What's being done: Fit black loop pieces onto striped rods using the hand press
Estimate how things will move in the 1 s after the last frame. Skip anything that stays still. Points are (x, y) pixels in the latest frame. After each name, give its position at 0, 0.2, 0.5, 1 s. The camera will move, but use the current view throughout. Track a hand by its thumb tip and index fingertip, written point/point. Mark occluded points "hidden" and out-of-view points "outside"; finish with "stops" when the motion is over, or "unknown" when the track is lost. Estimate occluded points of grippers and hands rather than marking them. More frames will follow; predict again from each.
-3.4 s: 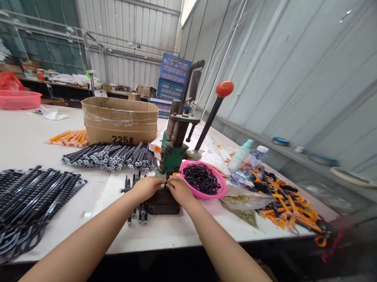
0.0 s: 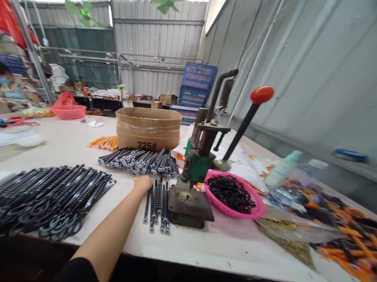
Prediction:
black striped rod: (147, 205) (145, 200) (161, 226) (180, 251)
left hand: (152, 180)/(150, 177) (153, 172)/(152, 176) (172, 197)/(167, 203) (189, 233)/(185, 241)

